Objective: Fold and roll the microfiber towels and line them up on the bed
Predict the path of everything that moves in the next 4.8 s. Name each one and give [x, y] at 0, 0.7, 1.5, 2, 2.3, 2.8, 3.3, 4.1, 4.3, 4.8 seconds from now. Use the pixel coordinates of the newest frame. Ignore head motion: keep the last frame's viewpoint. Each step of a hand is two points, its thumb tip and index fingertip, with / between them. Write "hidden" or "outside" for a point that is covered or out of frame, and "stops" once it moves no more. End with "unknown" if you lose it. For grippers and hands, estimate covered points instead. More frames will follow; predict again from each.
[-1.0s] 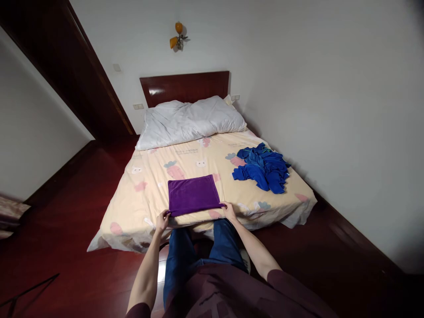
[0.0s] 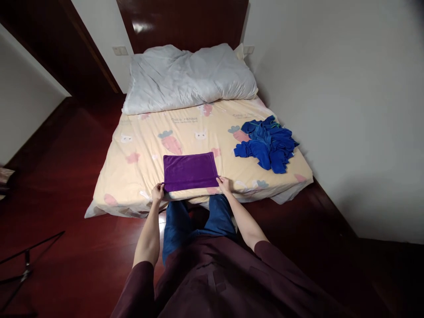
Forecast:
left hand: [164, 184]/[165, 185] [165, 182]/[164, 184] [170, 193]/[171, 184] [166, 192]/[170, 187] [166, 199]/[170, 194] [166, 195]/[168, 192] [165, 192]/[165, 193] [171, 195]/[173, 187] [177, 197]/[180, 186] [177, 192]/[176, 181]
right hand: [216, 177]/[217, 180] [216, 177]/[218, 178] [213, 186]/[211, 177] [215, 182]/[209, 178] [223, 191]/[215, 184] [223, 187]/[218, 183] [221, 182]/[220, 187] [219, 185]/[216, 179] [212, 189]/[208, 181] [210, 186]/[208, 177]

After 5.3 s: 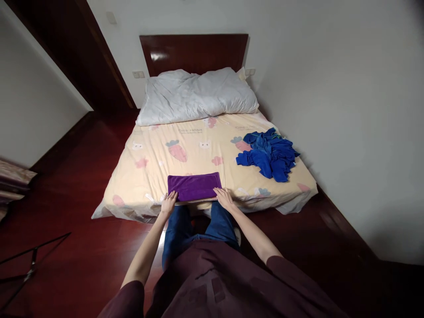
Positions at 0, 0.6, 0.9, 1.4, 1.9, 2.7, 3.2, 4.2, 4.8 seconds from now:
left hand: [172, 199]/[178, 191] [170, 192]/[170, 193] [169, 192]/[168, 191] [172, 193]/[171, 186] [173, 195]/[177, 186] [171, 190]/[170, 190] [171, 188]/[168, 186] [182, 190]/[184, 182] [184, 194]/[187, 184]
right hand: [218, 194]/[212, 188] [219, 186]/[221, 189] [219, 186]/[221, 189] [218, 186]/[218, 182] [216, 190]/[210, 182] [217, 184]/[218, 181] [217, 182]/[220, 179] [210, 188]/[210, 190] unknown

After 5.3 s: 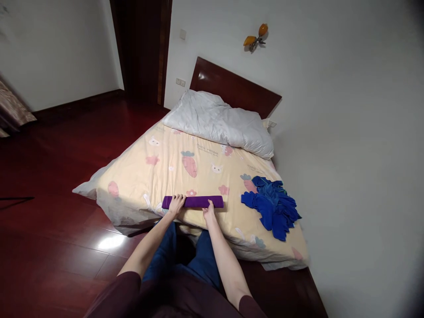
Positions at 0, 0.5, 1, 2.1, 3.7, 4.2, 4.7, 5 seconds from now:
purple microfiber towel: [193, 201] [193, 183] [163, 158] [150, 155] stops
blue microfiber towel: hidden hidden hidden hidden [280, 189] [282, 187] [333, 189] [282, 211]
left hand: [181, 205]/[186, 198] [183, 202]/[187, 188] [156, 180]/[153, 171] [149, 168]/[147, 164] unknown
right hand: [208, 199]/[207, 200] [200, 172]/[200, 174] [153, 149]/[156, 148] [135, 143]/[143, 141] [271, 209]/[272, 206] [284, 192]/[284, 189] [347, 173]/[353, 163] [291, 192]/[292, 182]

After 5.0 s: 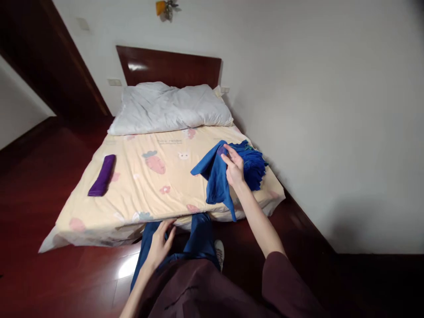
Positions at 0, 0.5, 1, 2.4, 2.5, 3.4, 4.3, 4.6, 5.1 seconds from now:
blue microfiber towel: [216, 174] [175, 185] [153, 210] [158, 251] [151, 258] [161, 214] [167, 216] [168, 229] [161, 210]
left hand: [174, 228]/[177, 220] [157, 189]/[159, 179] [149, 181]/[151, 181] unknown
right hand: [222, 153]/[224, 143] [188, 169]/[188, 157] [172, 189]/[175, 177] [223, 213]/[214, 211] [226, 213]/[218, 210] [237, 195]/[231, 193] [246, 194]/[245, 192] [244, 191]/[243, 191] [244, 199]/[242, 198]

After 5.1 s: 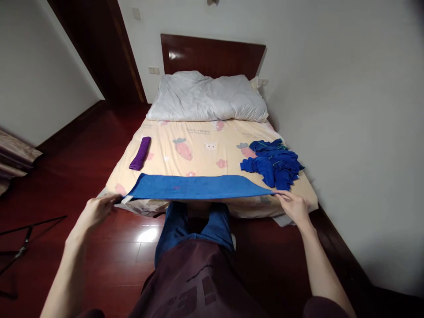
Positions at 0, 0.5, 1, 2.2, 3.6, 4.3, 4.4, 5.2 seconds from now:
blue microfiber towel: [195, 187] [195, 212] [197, 158] [194, 174] stops
left hand: [114, 199]/[122, 198] [127, 181]/[130, 183] [135, 160]/[141, 155] [188, 186]/[187, 179] [188, 184]/[188, 177] [176, 180]/[173, 172] [182, 178]/[180, 171] [167, 160]/[158, 156]
right hand: [276, 195]/[274, 194] [261, 181]/[262, 182] [253, 165]/[250, 163] [196, 185]/[197, 177] [190, 184]/[192, 176] [217, 177]/[220, 171] [207, 177]/[207, 170] [227, 164]/[233, 160]

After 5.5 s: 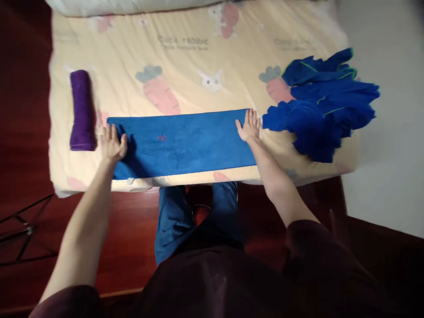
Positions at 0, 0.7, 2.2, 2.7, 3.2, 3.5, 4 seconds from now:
left hand: [126, 138]/[112, 129] [123, 179]/[107, 168] [189, 180]/[192, 172] [187, 176]/[190, 167] [190, 172]/[193, 174] stops
right hand: [237, 123]/[249, 113] [248, 159]/[255, 147] [226, 215]/[219, 219] [219, 189]/[212, 189] [186, 119]/[182, 117] [180, 117]/[182, 116] [184, 117]/[182, 114]

